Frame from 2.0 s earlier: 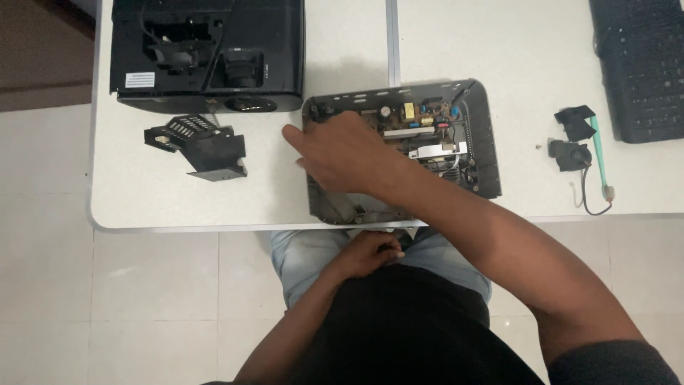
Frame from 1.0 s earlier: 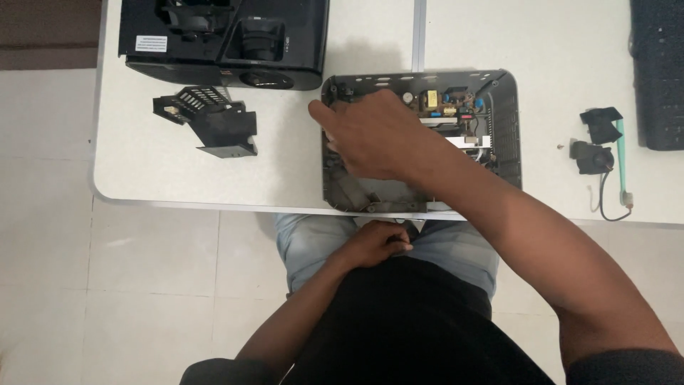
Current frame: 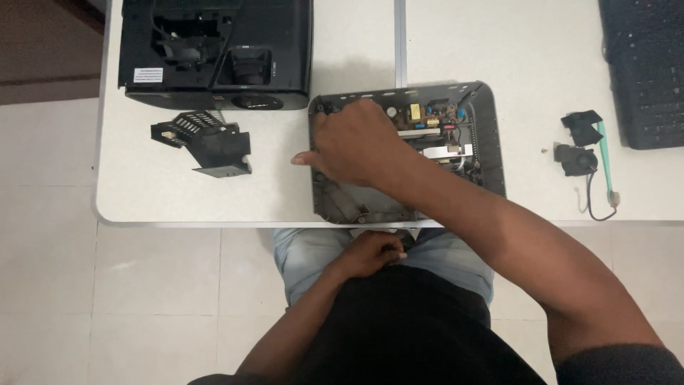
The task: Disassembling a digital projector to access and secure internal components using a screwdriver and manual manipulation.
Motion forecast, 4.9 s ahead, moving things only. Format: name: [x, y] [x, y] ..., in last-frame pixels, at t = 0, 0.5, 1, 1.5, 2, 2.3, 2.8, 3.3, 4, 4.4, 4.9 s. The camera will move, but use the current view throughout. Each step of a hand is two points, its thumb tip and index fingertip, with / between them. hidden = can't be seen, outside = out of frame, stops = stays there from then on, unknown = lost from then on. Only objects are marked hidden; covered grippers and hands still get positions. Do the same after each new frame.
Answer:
orange-handled screwdriver: hidden hidden hidden [381, 113] [452, 191] [446, 198] [434, 199] [406, 206] [422, 163] [391, 107] [373, 100]
left hand: [403, 254]/[402, 254] [404, 254]/[404, 253] [404, 254]/[403, 254] [399, 259]/[399, 250] [346, 176]/[354, 170] [346, 176]/[358, 171] [345, 175]/[358, 169] [340, 173]/[347, 167] [378, 189]/[372, 174] [396, 201]/[391, 189] [395, 200]/[389, 190]
right hand: [304, 158]/[326, 123] [313, 164]/[307, 127] [313, 161]/[308, 129] [376, 121]/[385, 104] [484, 196]/[486, 186] [468, 203]/[476, 188] [459, 208]/[473, 192] [415, 227]/[427, 209] [430, 174]/[447, 163] [392, 103]/[402, 98] [375, 101]/[381, 94]

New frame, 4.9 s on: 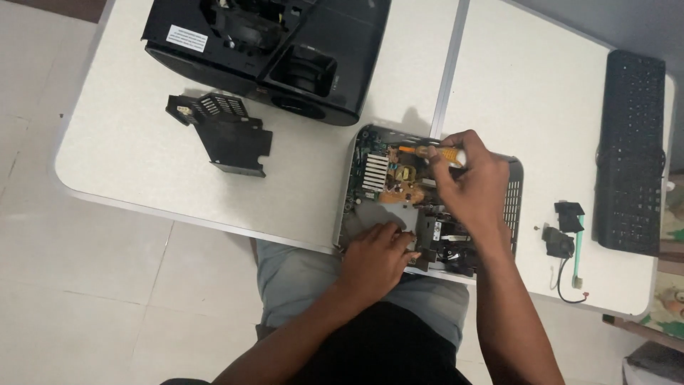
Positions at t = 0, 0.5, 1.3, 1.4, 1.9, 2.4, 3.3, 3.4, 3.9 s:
orange-handled screwdriver: [431, 153] [456, 167] [448, 164] [447, 164] [450, 166] [414, 154] [446, 159] [444, 157] [423, 148]
left hand: [416, 251]/[411, 237] [388, 209]/[383, 132] [359, 183]/[388, 131] [358, 184]/[388, 130] [377, 202]/[373, 148] [375, 211]/[380, 185] [370, 209]/[382, 183] [369, 207]/[382, 183] [373, 211]/[381, 187]
right hand: [433, 155]/[442, 150] [466, 163]/[473, 163] [456, 160]/[464, 158] [455, 159]/[463, 158] [457, 161]/[464, 161] [419, 150]/[427, 148] [453, 154]/[461, 154] [452, 153]/[460, 154] [429, 143]/[436, 141]

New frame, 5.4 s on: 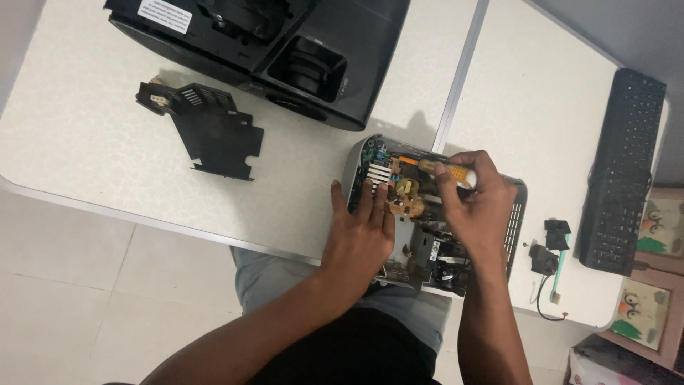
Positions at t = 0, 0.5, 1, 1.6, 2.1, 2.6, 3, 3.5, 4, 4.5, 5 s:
orange-handled screwdriver: [434, 168] [425, 160] [430, 157] [418, 155] [421, 155] [421, 159] [416, 155] [428, 158] stops
right hand: [439, 167]/[447, 165] [435, 182]/[439, 157] [415, 158]/[424, 139] [404, 158]/[414, 138] [421, 167]/[428, 137] [407, 152]/[440, 147] [413, 157]/[424, 133] [410, 166]/[435, 149] [421, 166]/[441, 148] [419, 158]/[441, 157] [415, 167]/[438, 154]

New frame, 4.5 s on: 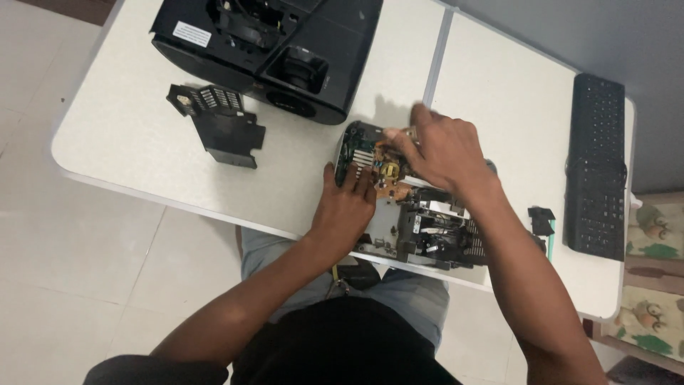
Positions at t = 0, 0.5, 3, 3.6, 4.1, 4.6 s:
orange-handled screwdriver: [402, 136] [397, 135] [406, 322] [399, 332] [402, 325] [403, 328]
black vented plastic bracket: [224, 125] [224, 125] [224, 125] [224, 125] [226, 125] [268, 162]
left hand: [359, 198]/[371, 184] [359, 199]/[371, 184] outside/[433, 365] [258, 170]/[212, 147] [267, 164]/[211, 134] [305, 227]/[251, 192]
right hand: [391, 133]/[413, 136] [389, 141]/[408, 131] [422, 305]/[398, 322] [417, 315]/[391, 326] [417, 310]/[394, 322] [418, 309]/[396, 323]

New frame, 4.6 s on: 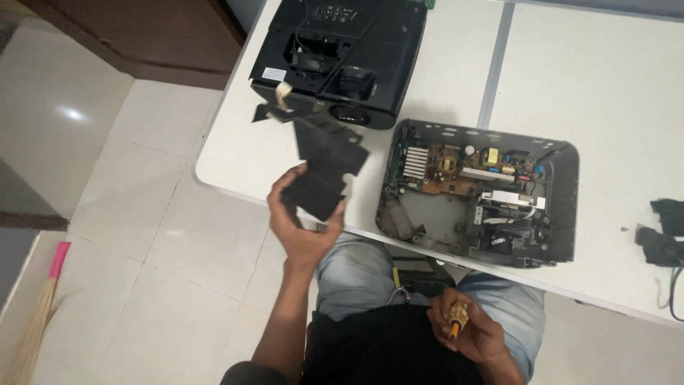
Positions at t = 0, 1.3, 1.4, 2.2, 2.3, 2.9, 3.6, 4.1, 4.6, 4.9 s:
black vented plastic bracket: [318, 160] [387, 166] [389, 163] [403, 168] [425, 178] [442, 193] [448, 195] [446, 196] stops
left hand: [338, 204]/[293, 174] [329, 203]/[373, 173] [332, 200]/[375, 168] [337, 200]/[378, 170] [358, 208]/[384, 177] [435, 207]/[429, 198] [458, 213]/[459, 206] [455, 214]/[457, 205] [451, 229]/[456, 216] [445, 232]/[458, 225]

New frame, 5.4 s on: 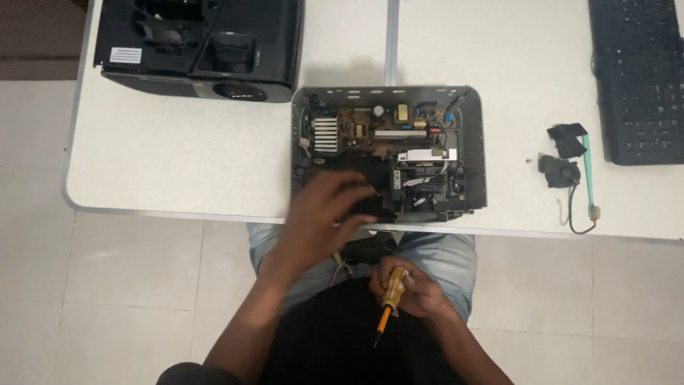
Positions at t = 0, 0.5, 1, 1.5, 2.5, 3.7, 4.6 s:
orange-handled screwdriver: [391, 303] [397, 292] [383, 232] [388, 228] stops
left hand: [367, 213]/[368, 188] [326, 159]/[323, 160] [336, 155]/[331, 148] [329, 148]/[331, 147] [332, 157]/[334, 156] [339, 153]/[338, 151] [331, 145]/[343, 143]
right hand: [406, 277]/[386, 287] [409, 275]/[391, 273] [372, 225]/[376, 204] [376, 214]/[374, 209] [373, 219]/[370, 211] [377, 215]/[380, 205] [375, 214]/[377, 195]

